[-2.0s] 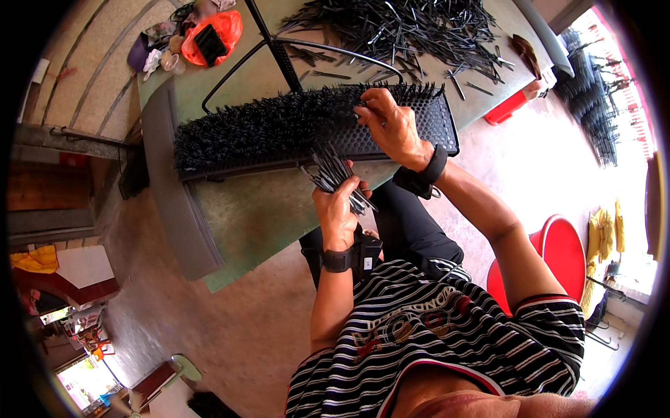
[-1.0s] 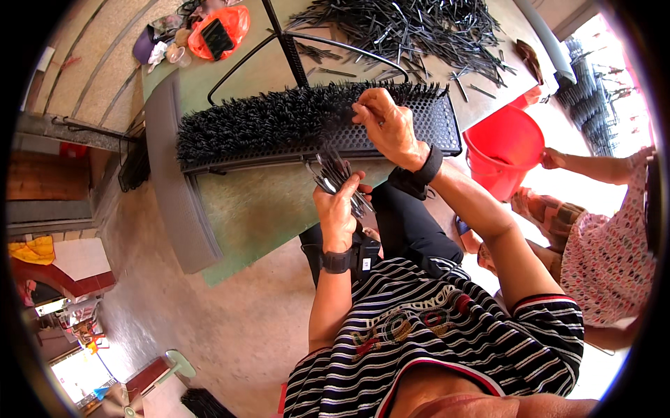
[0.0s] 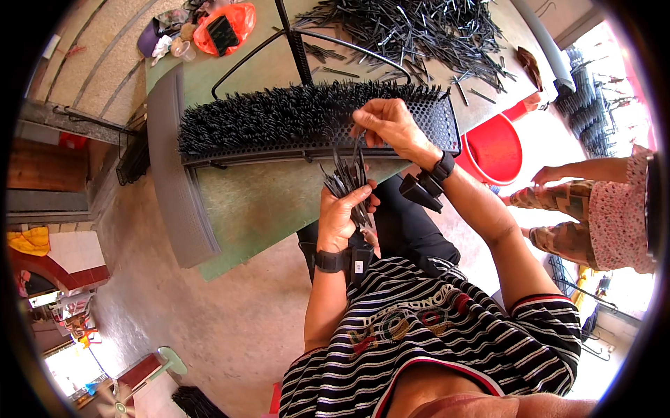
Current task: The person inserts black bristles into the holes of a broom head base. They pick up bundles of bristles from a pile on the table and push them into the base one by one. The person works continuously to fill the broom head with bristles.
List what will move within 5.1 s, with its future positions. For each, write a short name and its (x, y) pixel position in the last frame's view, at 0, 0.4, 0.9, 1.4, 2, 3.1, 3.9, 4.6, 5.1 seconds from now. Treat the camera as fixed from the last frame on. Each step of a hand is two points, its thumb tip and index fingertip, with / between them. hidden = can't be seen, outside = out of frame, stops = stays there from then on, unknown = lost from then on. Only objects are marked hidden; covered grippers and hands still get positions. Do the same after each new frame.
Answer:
bundle of black bristles: (349, 186) (342, 188) (338, 188) (355, 188) (347, 189) (363, 190) (349, 193) stops
left hand: (369, 187)/(364, 170) (361, 188)/(356, 174) (357, 187)/(352, 176) (375, 193)/(371, 179) (365, 191)/(362, 183) (381, 196)/(380, 183) (365, 195)/(362, 186) (375, 196)/(373, 188) (370, 195)/(368, 184)
right hand: (357, 113)/(356, 123) (357, 102)/(359, 96) (342, 128)/(345, 125) (346, 130)/(347, 138) (353, 105)/(350, 103) (353, 144)/(351, 147) (340, 126)/(336, 119) (344, 150)/(343, 138) (353, 110)/(357, 100)

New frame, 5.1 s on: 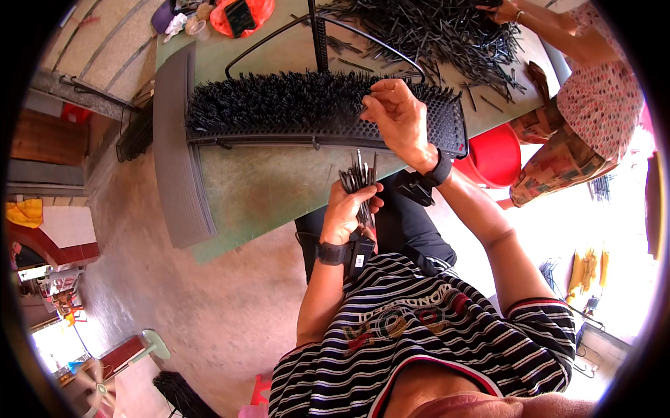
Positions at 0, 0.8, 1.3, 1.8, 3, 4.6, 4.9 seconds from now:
bundle of black bristles: (359, 184) (345, 183) (360, 181) (355, 183) (347, 178) (356, 170) (363, 168)
left hand: (375, 187)/(373, 177) (363, 183)/(360, 169) (377, 189)/(375, 180) (372, 183)/(370, 169) (363, 172)/(361, 160) (374, 160)/(372, 159) (368, 150)/(372, 149)
right hand: (368, 100)/(372, 91) (357, 134)/(359, 133) (360, 143)/(359, 142) (417, 89)/(409, 93) (382, 105)/(384, 102) (404, 107)/(400, 112) (392, 171)/(388, 158)

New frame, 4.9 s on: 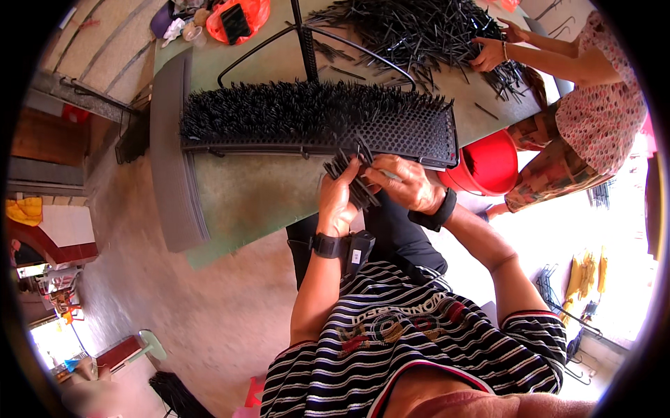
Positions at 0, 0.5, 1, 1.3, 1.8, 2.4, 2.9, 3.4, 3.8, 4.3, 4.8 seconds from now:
bundle of black bristles: (351, 178) (350, 184) (339, 186) (336, 185) (342, 188) (338, 185) (339, 186) (331, 189) (339, 184) (329, 185) (333, 180)
left hand: (355, 161)/(361, 159) (363, 173)/(363, 169) (353, 178)/(350, 173) (351, 178)/(347, 172) (358, 180)/(354, 172) (353, 177)/(349, 168) (351, 178)/(348, 167) (345, 182)/(343, 172) (354, 182)/(347, 165) (341, 179)/(338, 170) (343, 168)/(341, 163)
right hand: (379, 182)/(374, 169) (368, 148)/(369, 152) (373, 109)/(374, 100) (360, 112)/(360, 106) (373, 104)/(374, 96) (352, 122)/(357, 117) (367, 114)/(372, 101) (350, 125)/(352, 120) (360, 122)/(363, 118) (347, 126)/(350, 121) (348, 158)/(350, 161)

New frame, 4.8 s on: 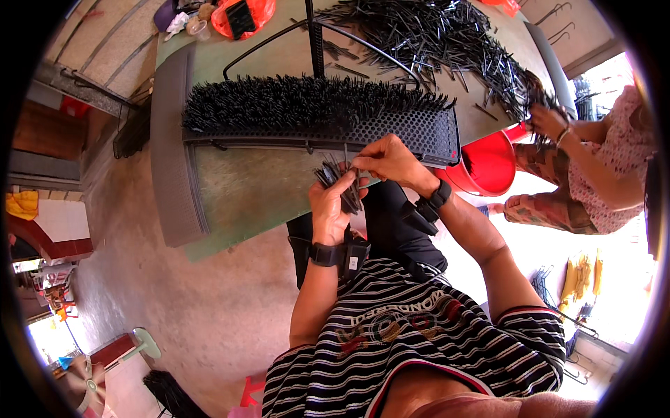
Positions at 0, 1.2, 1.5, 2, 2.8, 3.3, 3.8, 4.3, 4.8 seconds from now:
bundle of black bristles: (339, 183) (339, 186) (337, 187) (335, 186) (354, 185) (346, 183) (343, 184) (351, 186) (349, 187)
left hand: (350, 171)/(348, 166) (353, 182)/(349, 173) (348, 183)/(346, 174) (345, 181)/(344, 175) (366, 176)/(361, 167) (355, 176)/(352, 171) (354, 176)/(349, 171) (361, 177)/(357, 172) (359, 178)/(356, 170)
right hand: (355, 161)/(357, 164) (376, 129)/(377, 120) (367, 128)/(368, 119) (351, 133)/(349, 125) (366, 152)/(370, 149) (377, 112)/(382, 105) (363, 122)/(373, 118) (392, 112)/(397, 104) (373, 125)/(378, 119)

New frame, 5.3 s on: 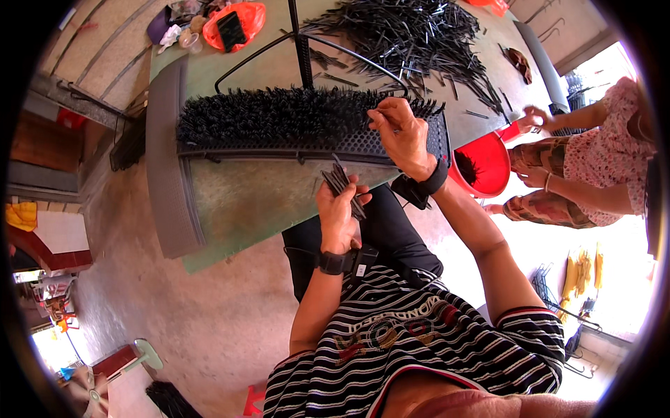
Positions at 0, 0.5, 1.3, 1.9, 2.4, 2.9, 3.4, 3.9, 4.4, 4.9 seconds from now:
bundle of black bristles: (342, 186) (337, 188) (334, 189) (336, 187) (338, 188) (341, 187) (336, 188) (331, 186) stops
left hand: (352, 182)/(346, 170) (349, 181)/(346, 174) (341, 180)/(338, 173) (341, 176)/(339, 169) (344, 180)/(343, 174) (347, 181)/(346, 176) (342, 183)/(341, 178) (336, 177)/(334, 173) stops
right hand: (374, 115)/(380, 106) (353, 128)/(363, 124) (356, 119)/(361, 107) (349, 157)/(352, 153) (368, 123)/(370, 114) (351, 148)/(355, 147) (354, 124)/(357, 117) (358, 188)/(343, 178) (371, 146)/(370, 134) (347, 137)/(342, 128)

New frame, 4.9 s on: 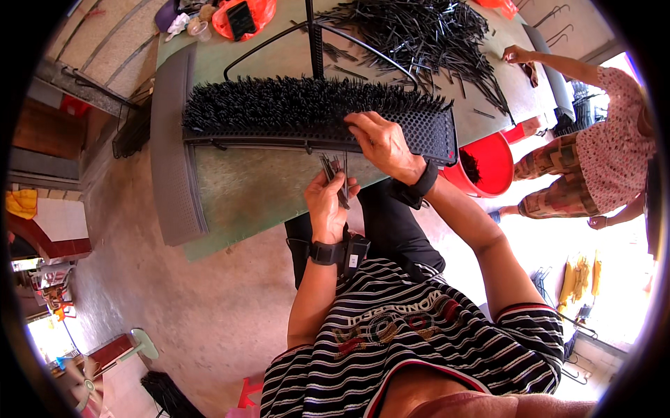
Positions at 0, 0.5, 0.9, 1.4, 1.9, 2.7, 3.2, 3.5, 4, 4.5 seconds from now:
bundle of black bristles: (335, 178) (338, 177) (348, 175) (347, 176) (352, 176) (319, 168) (311, 173) (328, 174) (340, 176) (342, 172)
single black bristle: hidden hidden hidden hidden hidden (363, 160) (359, 165) (373, 148) hidden hidden
left hand: (341, 171)/(341, 167) (346, 170)/(342, 164) (354, 168)/(355, 162) (353, 167)/(352, 165) (356, 166)/(354, 162) (319, 160)/(315, 157) (308, 166)/(309, 160) (330, 169)/(332, 161) (343, 172)/(344, 166) (346, 170)/(348, 165)
right hand: (357, 128)/(352, 118) (357, 133)/(360, 124) (380, 116)/(384, 109) (363, 124)/(364, 117) (359, 155)/(364, 151) (383, 144)/(379, 145) (382, 152)/(378, 153) (388, 130)/(391, 124) (364, 126)/(366, 120) (356, 121)/(365, 119)

